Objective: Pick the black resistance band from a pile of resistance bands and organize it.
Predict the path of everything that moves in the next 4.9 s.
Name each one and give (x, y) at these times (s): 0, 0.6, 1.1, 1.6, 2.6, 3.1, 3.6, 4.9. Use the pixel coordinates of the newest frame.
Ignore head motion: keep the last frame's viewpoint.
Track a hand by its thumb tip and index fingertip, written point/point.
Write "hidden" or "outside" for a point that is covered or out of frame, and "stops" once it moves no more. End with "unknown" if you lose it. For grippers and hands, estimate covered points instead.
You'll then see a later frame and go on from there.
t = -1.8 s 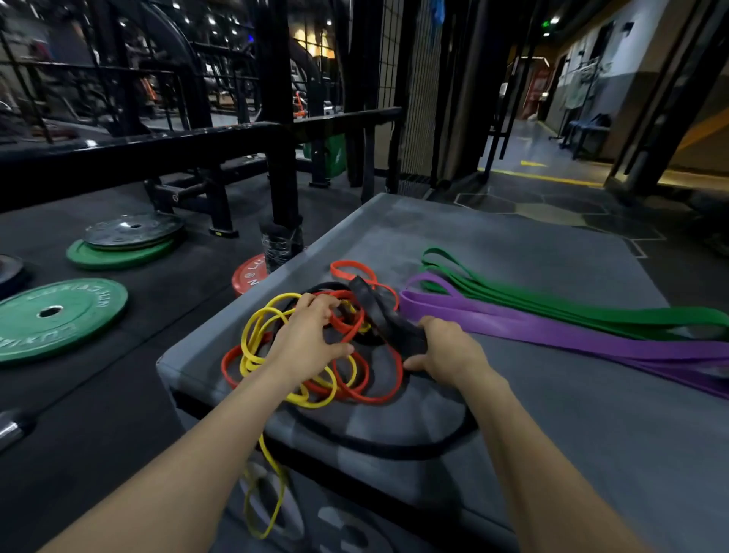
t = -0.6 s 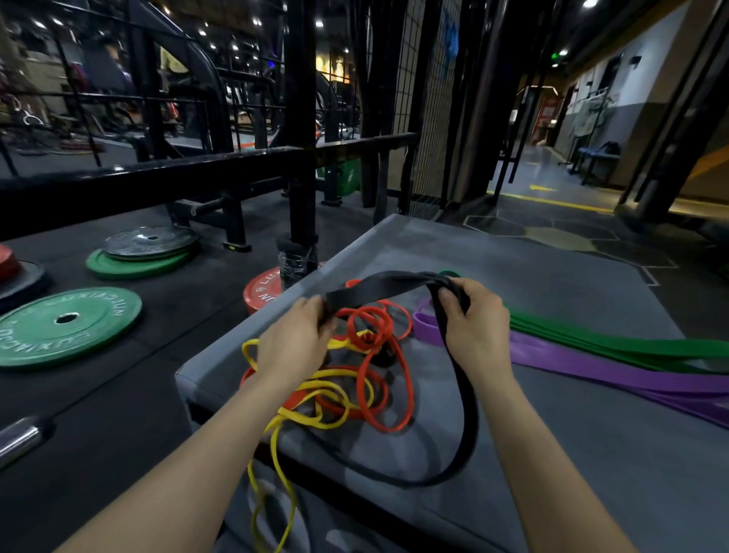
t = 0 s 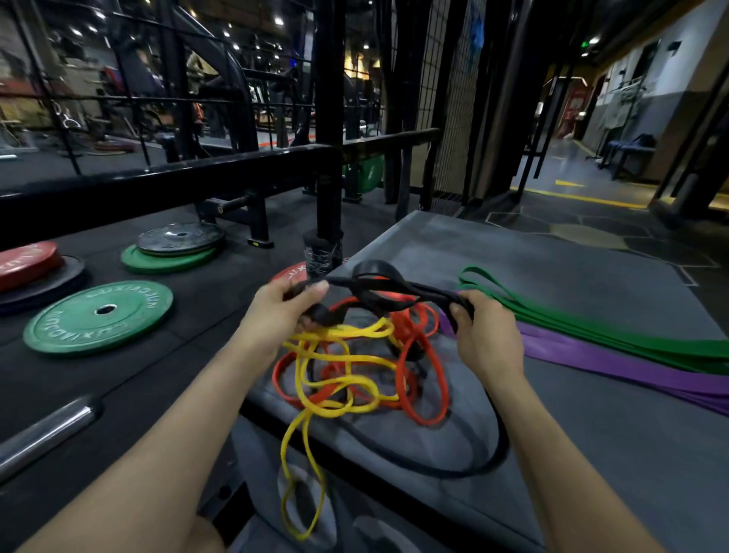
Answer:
black resistance band: (387, 287) (383, 287) (421, 245) (428, 196) (505, 164) (515, 175) (534, 210) (586, 430)
red resistance band: (393, 365) (382, 374) (398, 344) (398, 318) (411, 330) stops
yellow resistance band: (325, 382) (328, 392) (341, 374) (344, 358) (349, 375) stops
left hand: (324, 283)/(321, 296) (380, 281)/(376, 276) (389, 285)/(375, 263) (396, 243)/(400, 237) (472, 88)/(489, 83) (468, 265)/(460, 261) (400, 196)/(379, 207) (462, 374)/(468, 356)
right hand: (457, 300)/(455, 296) (369, 316)/(384, 290) (424, 246)/(425, 267) (439, 121)/(433, 135) (503, 148)/(497, 152) (524, 104)/(515, 127) (547, 181)/(544, 207) (611, 421)/(632, 446)

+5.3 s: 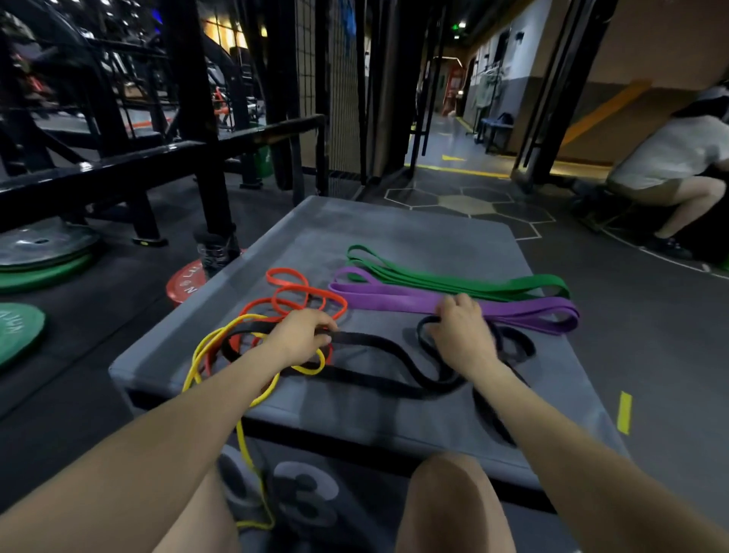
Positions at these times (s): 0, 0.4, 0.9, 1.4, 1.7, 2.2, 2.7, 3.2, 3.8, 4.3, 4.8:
black resistance band: (439, 376) (470, 362) (464, 354) (447, 356) (432, 360) (430, 357) (437, 357) (444, 361) (456, 315) (443, 341) (473, 361)
red resistance band: (290, 306) (281, 308) (275, 304) (260, 297) (254, 300) (229, 326) (273, 312) (285, 310) (310, 178) (277, 277) (292, 315)
yellow resistance band: (233, 371) (231, 386) (224, 370) (200, 354) (195, 354) (182, 360) (217, 347) (217, 359) (263, 205) (247, 326) (253, 334)
left hand: (329, 335)/(334, 326) (279, 351)/(271, 341) (273, 353)/(272, 339) (219, 298)/(217, 311) (220, 289)/(220, 301) (156, 282)/(173, 290) (230, 297)/(225, 316) (233, 340)/(215, 333) (274, 107)/(272, 117) (263, 261)/(247, 259) (310, 282)/(299, 280)
right hand: (431, 323)/(445, 309) (314, 353)/(326, 330) (332, 321)/(315, 314) (281, 366)/(312, 300) (277, 356)/(294, 306) (315, 302)/(317, 298) (328, 283)/(324, 309) (326, 283)/(329, 299) (340, 268)/(337, 280) (334, 274)/(335, 291) (327, 292)/(326, 294)

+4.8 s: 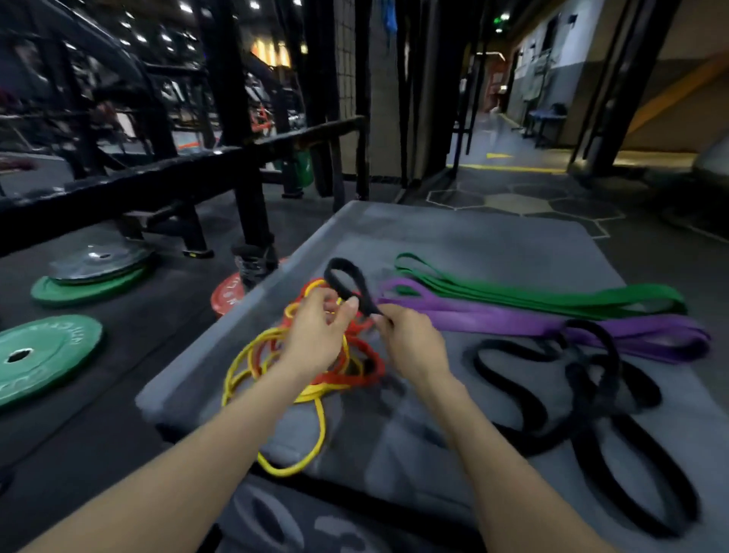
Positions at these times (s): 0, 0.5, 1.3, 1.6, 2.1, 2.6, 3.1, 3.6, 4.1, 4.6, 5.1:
black resistance band: (575, 410) (522, 438) (549, 398) (549, 395) (544, 381) (541, 411) (533, 412) (547, 388) (611, 369) (689, 194) (648, 234)
left hand: (353, 302)/(340, 300) (432, 349)/(432, 333) (528, 367)/(519, 331) (517, 363)/(516, 345) (515, 353)/(517, 350) (537, 348)/(552, 347) (556, 347)/(547, 332) (539, 311)/(534, 292) (727, 1)/(658, 59) unknown
right hand: (374, 314)/(372, 315) (470, 342)/(467, 324) (610, 371)/(602, 372) (587, 366)/(599, 389) (594, 371)/(593, 378) (578, 352)/(580, 322) (545, 345)/(545, 314) (518, 301)/(523, 306) outside outside outside

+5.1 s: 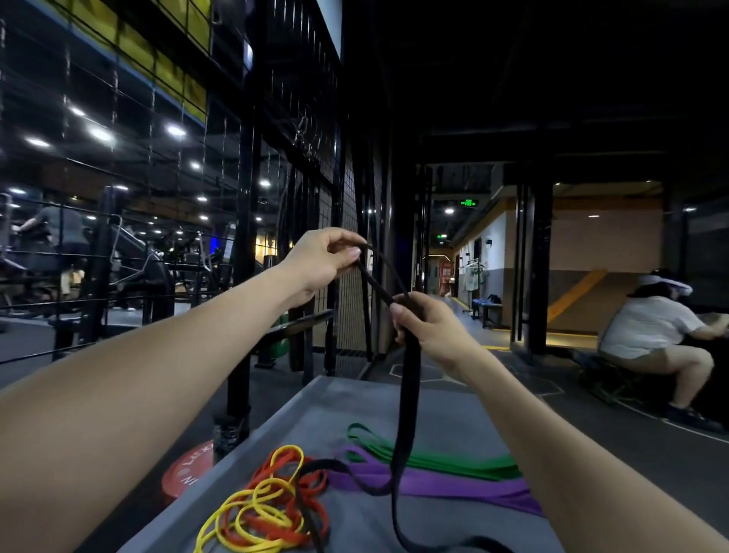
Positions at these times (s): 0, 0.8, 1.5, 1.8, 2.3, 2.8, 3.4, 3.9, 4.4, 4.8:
black resistance band: (407, 410) (419, 411) (435, 450) (445, 465) (450, 478) (448, 492) (451, 502) (446, 521) (420, 526) (393, 480)
left hand: (355, 255)/(369, 245) (303, 266)/(316, 260) (267, 291)/(273, 283) (257, 305)/(262, 298) (258, 319)/(265, 314) (262, 349)/(276, 338) (281, 364)/(283, 359) (279, 442)/(276, 434) (394, 438)/(396, 421) (367, 363)/(382, 366)
right hand: (387, 307)/(386, 311) (392, 327)/(380, 329) (400, 382)/(399, 380) (404, 373)/(389, 359) (400, 393)/(385, 374) (412, 381)/(405, 375) (415, 405)/(415, 406) (417, 407)/(424, 409) (410, 406)/(408, 400) (402, 423)/(398, 411)

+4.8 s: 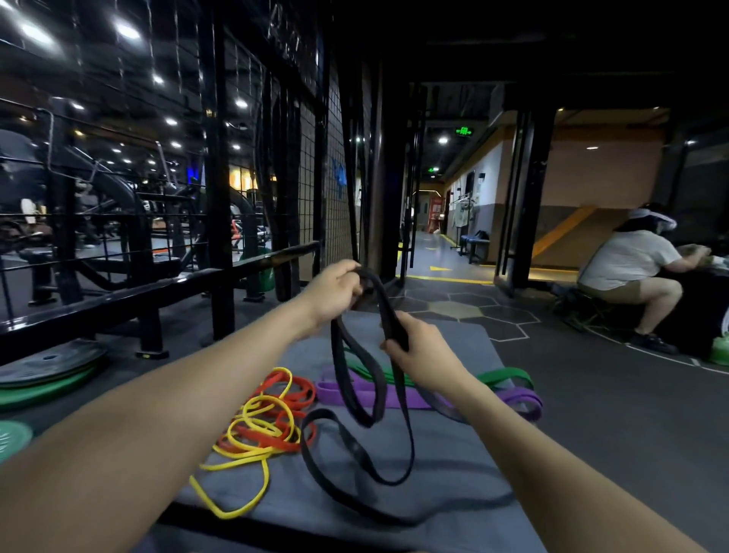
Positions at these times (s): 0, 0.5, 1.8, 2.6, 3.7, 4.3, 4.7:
black resistance band: (378, 393) (409, 385) (433, 395) (443, 362) (506, 316) (466, 387) (469, 384)
left hand: (353, 282)/(368, 285) (292, 257)/(303, 250) (362, 320)/(361, 297) (386, 202)/(379, 221) (457, 144)/(452, 187) (434, 221)/(439, 237) (449, 204)/(452, 221)
right hand: (388, 341)/(384, 330) (369, 301)/(379, 308) (415, 298)/(398, 297) (443, 239)/(423, 261) (460, 161)/(471, 183) (466, 231)/(473, 249) (459, 223)/(459, 244)

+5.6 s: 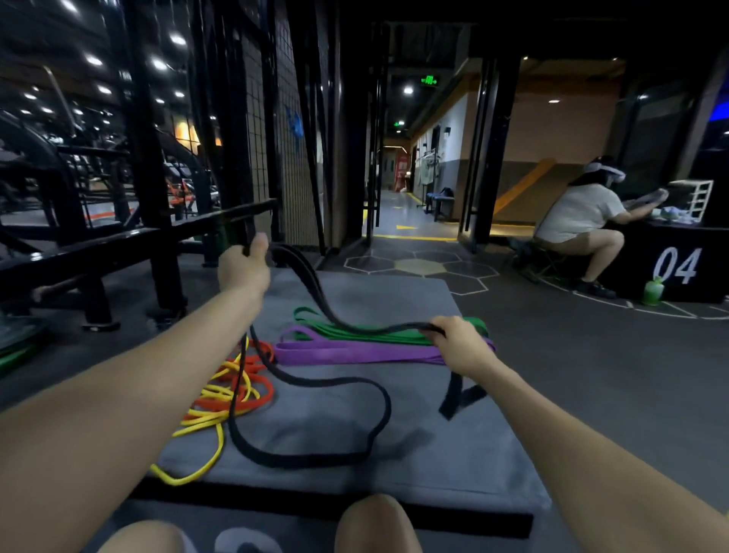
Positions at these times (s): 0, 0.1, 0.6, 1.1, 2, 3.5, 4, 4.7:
black resistance band: (342, 342) (336, 371) (328, 414) (315, 408) (314, 408) (376, 289) (331, 275) (355, 273)
left hand: (258, 231)/(261, 264) (285, 255)/(277, 289) (334, 375)/(320, 366) (293, 372)/(283, 378) (296, 378)/(283, 376) (332, 162)/(323, 178) (330, 151)/(336, 159) (372, 192)/(365, 185)
right hand: (429, 331)/(430, 343) (406, 342)/(403, 348) (339, 372)/(339, 378) (370, 406)/(369, 401) (389, 406)/(404, 401) (359, 158)/(356, 153) (372, 123)/(346, 124) (370, 124)/(356, 125)

